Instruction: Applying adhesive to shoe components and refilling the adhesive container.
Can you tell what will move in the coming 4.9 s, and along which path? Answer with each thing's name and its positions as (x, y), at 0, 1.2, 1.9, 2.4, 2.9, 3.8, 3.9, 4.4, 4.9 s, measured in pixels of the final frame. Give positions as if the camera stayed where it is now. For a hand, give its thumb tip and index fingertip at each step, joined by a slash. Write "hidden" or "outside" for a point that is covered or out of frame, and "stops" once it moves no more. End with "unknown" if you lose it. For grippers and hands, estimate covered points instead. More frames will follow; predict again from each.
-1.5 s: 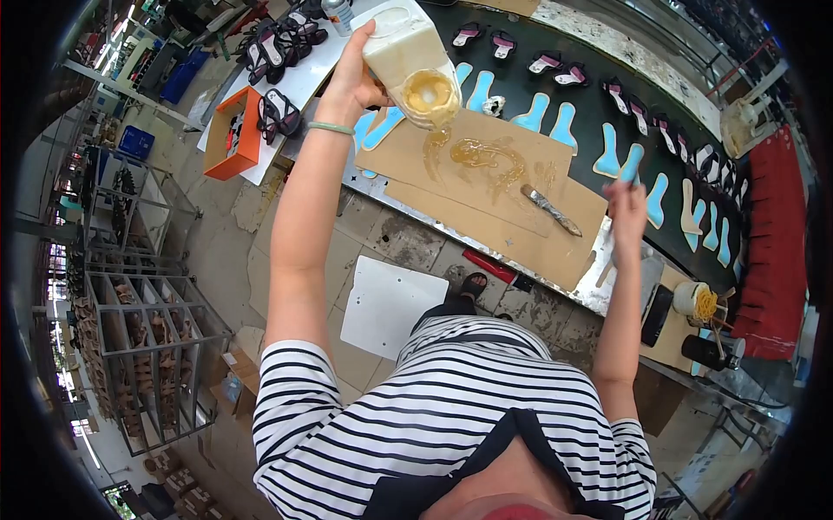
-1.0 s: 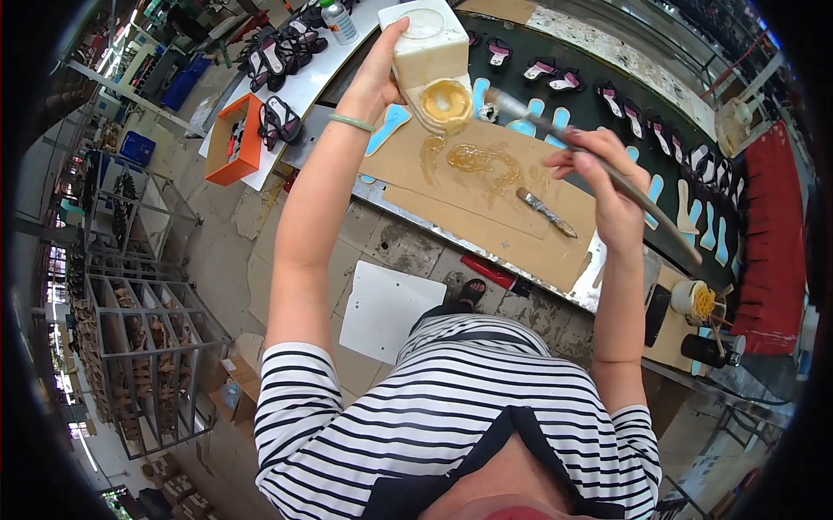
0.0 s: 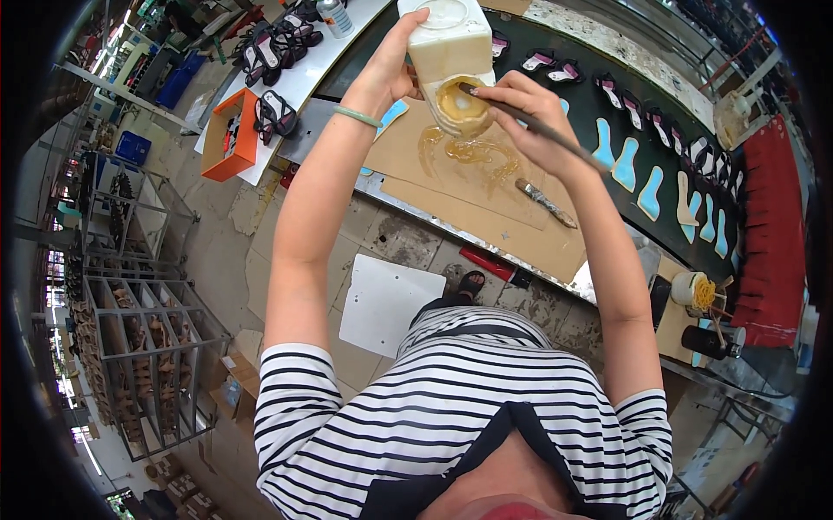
white plastic glue dispenser: (452, 62) (473, 79) (461, 68) (449, 64) (442, 61) (428, 54) (437, 57) (444, 53) (401, 22)
long thin dark-handled brush: (531, 125) (562, 116) (504, 163) (549, 140) (565, 138) (557, 143) (552, 136) (542, 106) (527, 142)
left hand: (426, 13)/(446, 33) (468, 45)/(464, 61) (454, 46)/(427, 49) (441, 45)/(423, 41) (433, 53)/(405, 43) (429, 62)/(382, 43) (434, 63)/(385, 43) (437, 62)/(394, 32) (395, 29)/(351, 4)
right hand: (495, 113)/(482, 96) (532, 142)/(517, 131) (487, 141)/(479, 129) (521, 141)/(510, 127) (534, 151)/(518, 137) (533, 151)/(521, 139) (526, 137)/(516, 125) (530, 108)/(514, 103) (511, 155)/(498, 149)

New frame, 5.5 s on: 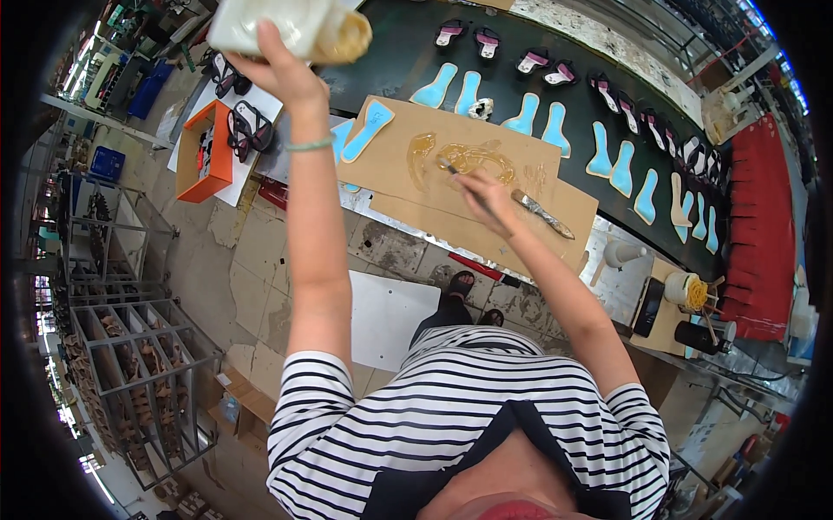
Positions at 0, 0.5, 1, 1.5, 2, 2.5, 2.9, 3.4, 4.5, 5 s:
white plastic glue dispenser: (289, 26) (342, 169) (342, 181) (337, 190) (339, 180) (359, 171) (347, 182) (372, 165) (358, 174) (364, 171)
long thin dark-handled brush: (476, 198) (500, 241) (513, 213) (555, 258) (599, 261) (588, 234) (622, 241) (613, 252) (588, 219) (553, 219)
short wide glue-crusted brush: (543, 214) (543, 214) (543, 214) (543, 214) (543, 214) (540, 211) (580, 233) (581, 240) (577, 234) (569, 236)
left hand: (264, 27)/(230, 28) (318, 176)/(314, 175) (310, 191)/(321, 178) (303, 198)/(313, 184) (305, 189)/(313, 175) (322, 172)/(332, 162) (312, 184)/(322, 174) (334, 166)/(344, 156) (321, 176)/(331, 166) (325, 177)/(340, 165)
right hand: (467, 192)/(457, 179) (501, 259)/(492, 246) (505, 215)/(501, 208) (546, 258)/(537, 253) (587, 261)/(577, 261) (552, 234)/(559, 226) (584, 273)/(578, 277) (572, 261)/(573, 253) (561, 223)/(572, 214) (571, 209)/(579, 218)

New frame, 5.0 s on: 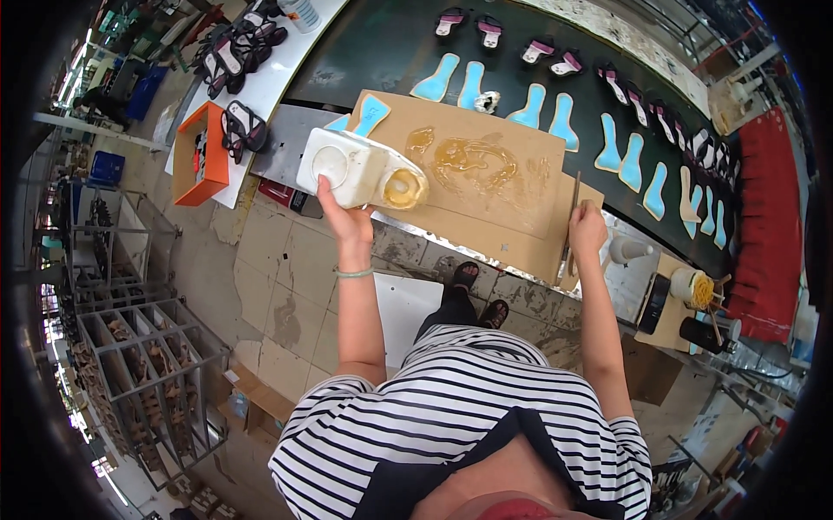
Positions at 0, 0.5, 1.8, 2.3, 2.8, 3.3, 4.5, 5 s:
white plastic glue dispenser: (359, 172) (348, 169) (346, 111) (358, 104) (341, 126) (395, 148) hidden hidden
glue-smeared cardboard sheet: (461, 162) (461, 162) (469, 178) (490, 194) (531, 207) (614, 285) outside outside
left hand: (319, 181)/(335, 165) (299, 174)/(331, 165) (308, 126)/(335, 110) (324, 120)/(345, 102) (308, 139)/(329, 127) (369, 133)/(383, 136) (624, 404)/(638, 397) (605, 432)/(613, 431)
right hand: (576, 204)/(584, 214) (518, 253)/(526, 252) (573, 209)/(573, 214) (616, 243)/(617, 251) (665, 277)/(665, 283) (704, 391)/(702, 396) outside outside

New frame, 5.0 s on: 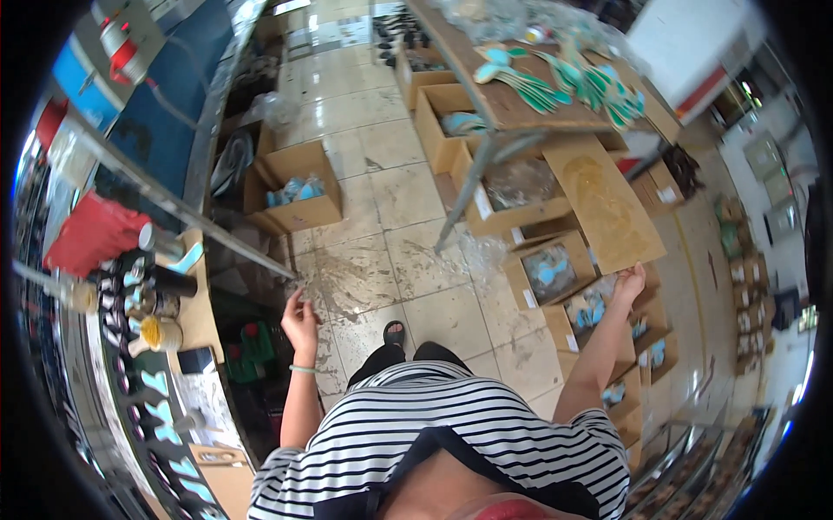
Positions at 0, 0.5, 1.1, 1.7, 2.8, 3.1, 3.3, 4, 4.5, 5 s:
left hand: (309, 302)/(303, 290) (335, 355)/(334, 354) (366, 477)/(372, 477) (359, 508)/(370, 504) outside outside outside outside outside outside
right hand: (637, 262)/(638, 261) (536, 227)/(539, 219) (379, 274)/(386, 283) (254, 451)/(259, 444) (250, 471)/(247, 470) outside outside outside outside outside

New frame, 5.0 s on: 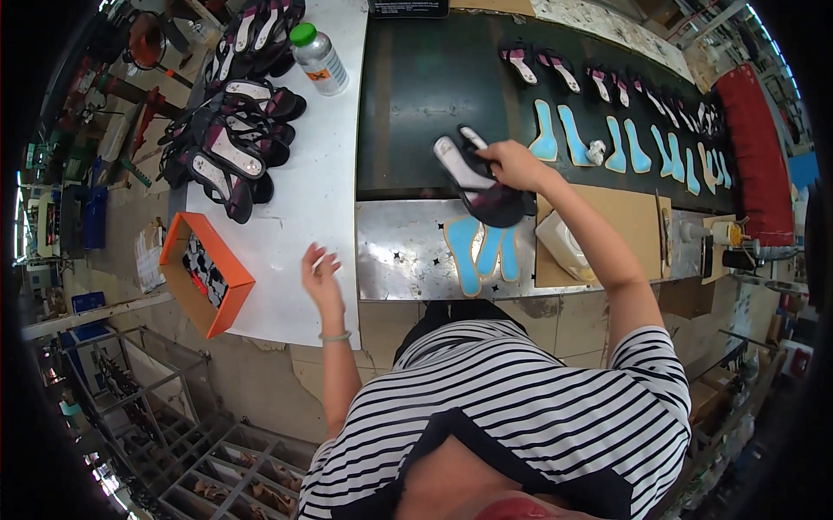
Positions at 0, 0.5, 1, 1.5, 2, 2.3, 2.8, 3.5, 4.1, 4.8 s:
pair of black and purple sandals: (482, 177) (488, 238) (492, 228) stops
large red adhesive tin: (409, 6) (409, 6) (409, 6) outside outside outside (374, 3) (394, 78) (278, 212) (239, 283)
left hand: (327, 258)/(316, 244) (387, 273)/(385, 261) (349, 219)/(330, 204) (327, 222)/(310, 212) (329, 223)/(314, 210) (329, 219)/(312, 208) (334, 205)/(307, 197) (422, 114)/(350, 80) (383, 222)/(288, 208) (265, 311)/(224, 276)
right hand: (496, 166)/(478, 158) (501, 247)/(498, 252) (403, 22)/(414, 16) outside outside outside outside outside (295, 101)/(261, 58) (179, 294)/(174, 267)

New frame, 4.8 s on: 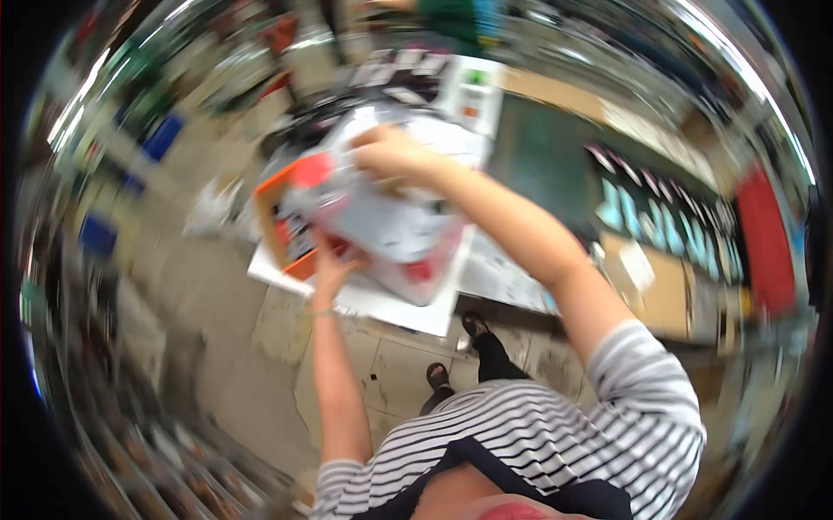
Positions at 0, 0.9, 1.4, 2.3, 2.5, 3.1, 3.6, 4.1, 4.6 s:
white plastic glue dispenser: (631, 270) (636, 259) (617, 216) (403, 399) (366, 426) (319, 399) (311, 378) (303, 359) (291, 360)
red screw cap: (311, 170) (311, 170) (311, 170) (309, 182) (315, 177) (328, 163) (319, 181) (319, 176) (474, 77)
left hand: (367, 265)/(329, 225) (598, 287)/(605, 247) (590, 253)/(598, 202) (430, 425)/(377, 422) (396, 447)/(345, 448) (343, 424)/(295, 422) (333, 405)/(286, 401) (324, 387)/(277, 381) (306, 387)/(269, 384)
right hand: (360, 166)/(349, 155) (633, 281)/(650, 242) (615, 248)/(611, 219) (294, 193)/(297, 155) (308, 186)/(309, 160) (316, 177)/(308, 146) (338, 176)/(310, 191) (333, 189)/(310, 183) (470, 86)/(468, 70)

